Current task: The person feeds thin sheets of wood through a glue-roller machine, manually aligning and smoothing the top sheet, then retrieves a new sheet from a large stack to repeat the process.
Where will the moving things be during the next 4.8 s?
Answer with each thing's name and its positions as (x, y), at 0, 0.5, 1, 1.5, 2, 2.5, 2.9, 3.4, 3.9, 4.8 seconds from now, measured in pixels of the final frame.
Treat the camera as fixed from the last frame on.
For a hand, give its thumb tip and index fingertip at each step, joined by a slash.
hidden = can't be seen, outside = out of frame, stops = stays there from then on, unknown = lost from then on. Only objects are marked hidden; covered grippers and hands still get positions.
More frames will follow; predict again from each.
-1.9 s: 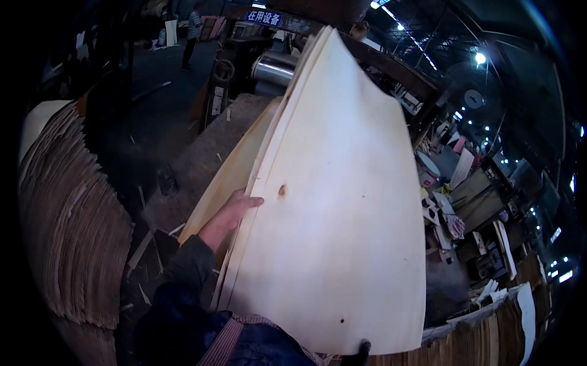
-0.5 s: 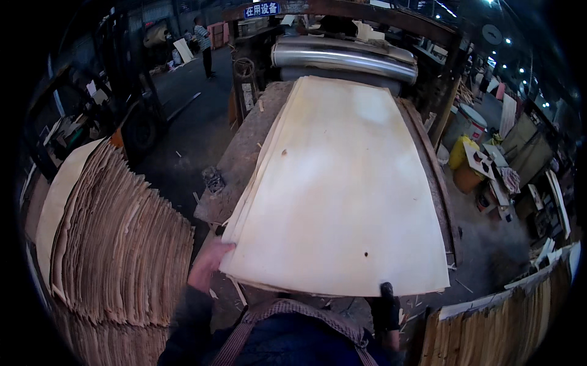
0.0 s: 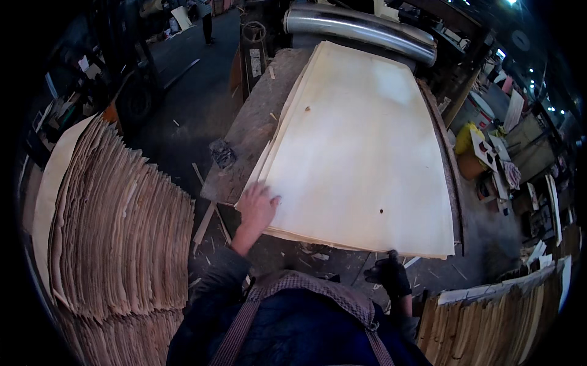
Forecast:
bundle of pale veneer sheets: (353, 154) (350, 154) (344, 197) stops
pale veneer sheet with two knots: (358, 151) (356, 153) (365, 144) (368, 130) (369, 113) (371, 111) (369, 114) (370, 100) (371, 69) hidden
pale veneer sheet with two knots: hidden hidden hidden hidden hidden hidden hidden (345, 203) (357, 155) (358, 122)
left hand: (273, 199)/(265, 185) (272, 199)/(269, 184) (281, 191)/(279, 166) (272, 168)/(270, 150) (497, 182)/(513, 173) (475, 151)/(514, 174) (379, 253)/(416, 242) (273, 204)/(260, 187) (259, 194)/(255, 184) (248, 170)/(243, 159)
right hand: (392, 254)/(377, 261) (368, 253)/(360, 248) (373, 248)/(360, 259) (373, 239)/(369, 240) (360, 196)/(353, 195) (354, 202)/(346, 203) (379, 198)/(372, 193) (393, 168)/(388, 170) (360, 159)/(354, 155) (395, 209)/(385, 214)

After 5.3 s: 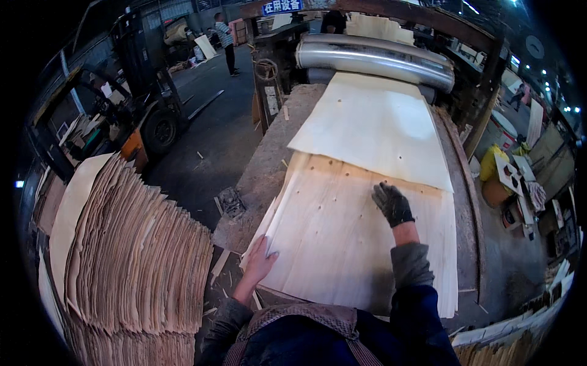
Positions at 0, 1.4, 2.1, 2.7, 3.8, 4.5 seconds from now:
veneer sheet with small knots: (362, 229) (368, 168) (370, 105) (370, 105) hidden hidden
white veneer sheet with small knots: hidden (342, 275) (356, 208) (345, 192) (362, 98) hidden
veneer sheet with dark knots: hidden hidden hidden hidden (327, 203) (357, 162)
left hand: (275, 254)/(264, 237) (280, 217)/(279, 202) (270, 244)/(271, 228) (256, 214)/(262, 197) (252, 235)/(260, 213) (259, 238)/(252, 226)
right hand: (393, 185)/(384, 184) (384, 265)/(387, 262) (356, 272)/(346, 264) (366, 306)/(361, 305) (362, 303)/(350, 299) (392, 241)/(383, 241)

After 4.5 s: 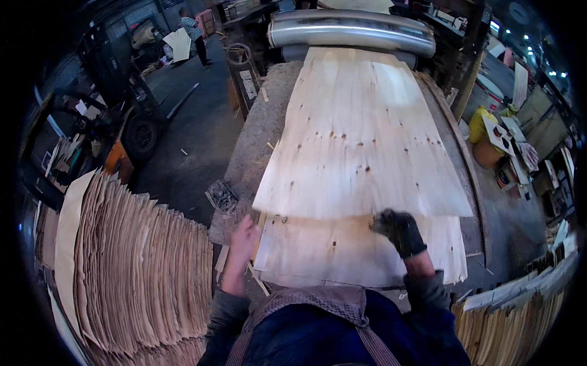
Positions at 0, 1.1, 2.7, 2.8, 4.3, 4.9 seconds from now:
veneer sheet with dark knots: (358, 133) (338, 57) hidden hidden hidden hidden
veneer sheet with dark knots: (349, 249) (350, 172) (339, 54) (339, 54) hidden hidden
veneer sheet with dark knots: hidden hidden (340, 180) (339, 181) (347, 52) hidden
veneer sheet with dark knots: hidden hidden hidden hidden (347, 174) (362, 108)
left hand: (257, 228)/(247, 216) (259, 225)/(256, 193) (266, 226)/(263, 199) (263, 224)/(260, 199) (265, 219)/(261, 187) (280, 237)/(264, 220)
right hand: (396, 214)/(386, 214) (385, 290)/(382, 287) (383, 289)/(385, 285) (382, 288)/(386, 282) (398, 279)/(388, 289) (391, 163)/(383, 161)

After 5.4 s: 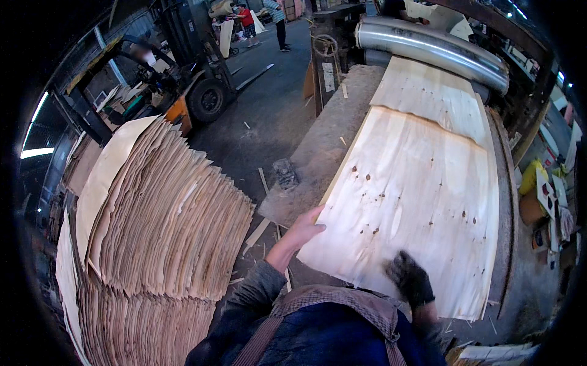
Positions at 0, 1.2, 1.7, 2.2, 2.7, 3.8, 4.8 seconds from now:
veneer sheet with dark knots: (408, 201) (438, 132) (434, 105) (434, 105) hidden hidden hidden
streaked pale veneer sheet: hidden (401, 237) (420, 206) (424, 192) (442, 156) (443, 88) hidden
veneer sheet with long brown knots: hidden hidden hidden hidden (392, 256) (419, 194) (445, 120)
left hand: (324, 228)/(327, 207) (325, 237)/(315, 216) (325, 231)/(332, 209) (319, 217)/(326, 192) (320, 238)/(311, 217) (314, 215)/(318, 191) (314, 235)/(315, 221)
right hand: (411, 260)/(401, 252) (438, 191)/(430, 183) (396, 275)/(387, 267) (407, 289)/(394, 290) (427, 227)/(421, 223) (397, 296)/(388, 296) (409, 232)/(402, 223)

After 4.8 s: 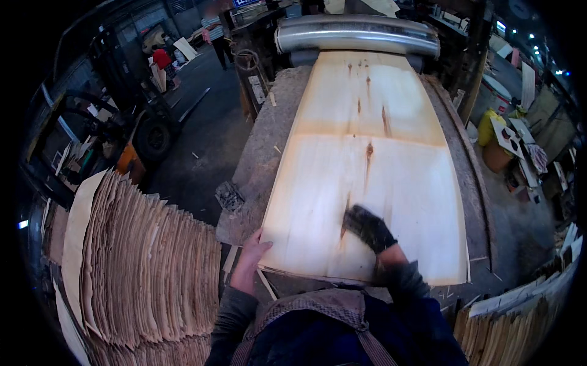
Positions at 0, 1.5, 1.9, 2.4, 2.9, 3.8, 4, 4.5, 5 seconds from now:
veneer sheet with long brown knots: (365, 201) (370, 111) (325, 73) (325, 73) hidden hidden hidden hidden hidden
veneer sheet with long brown knots: hidden (359, 225) (359, 184) (348, 172) (364, 128) (335, 69) (335, 69) hidden hidden
veneer sheet with large split knot: hidden hidden hidden hidden (358, 245) (357, 179) (350, 174) (360, 170) (359, 151)
left hand: (272, 244)/(270, 230) (274, 246)/(262, 231) (264, 238)/(266, 224) (255, 225)/(253, 203) (279, 249)/(265, 230) (268, 234)/(269, 223) (265, 230)/(266, 214) (275, 241)/(271, 237) (265, 221)/(262, 211)
right hand: (364, 213)/(354, 206) (377, 179)/(368, 176) (355, 257)/(344, 253) (383, 276)/(374, 275) (383, 200)/(378, 201) (368, 278)/(357, 277) (376, 281)/(365, 281) (379, 285)/(369, 286) (383, 257)/(377, 258)

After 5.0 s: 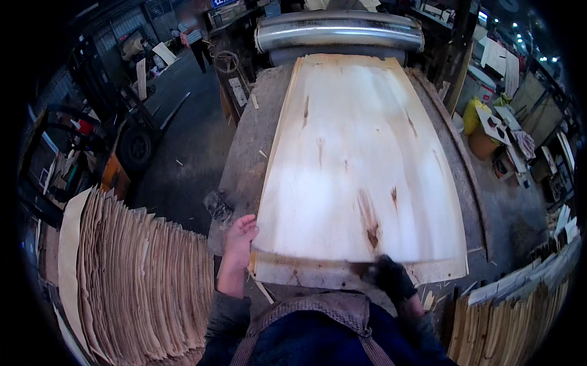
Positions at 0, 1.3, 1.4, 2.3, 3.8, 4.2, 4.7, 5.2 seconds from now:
veneer sheet with large split knot: (356, 156) (334, 54) (334, 54) hidden hidden hidden hidden hidden
veneer sheet with two brown stripes: (349, 272) (349, 173) (352, 173) (395, 141) stops
left hand: (259, 230)/(255, 220) (260, 238)/(259, 215) (261, 240)/(260, 219) (282, 230)/(269, 217) unknown
right hand: (383, 258)/(376, 259) (378, 283)/(366, 282) (380, 279)/(369, 278) (376, 277)/(368, 273) outside/(498, 365) unknown

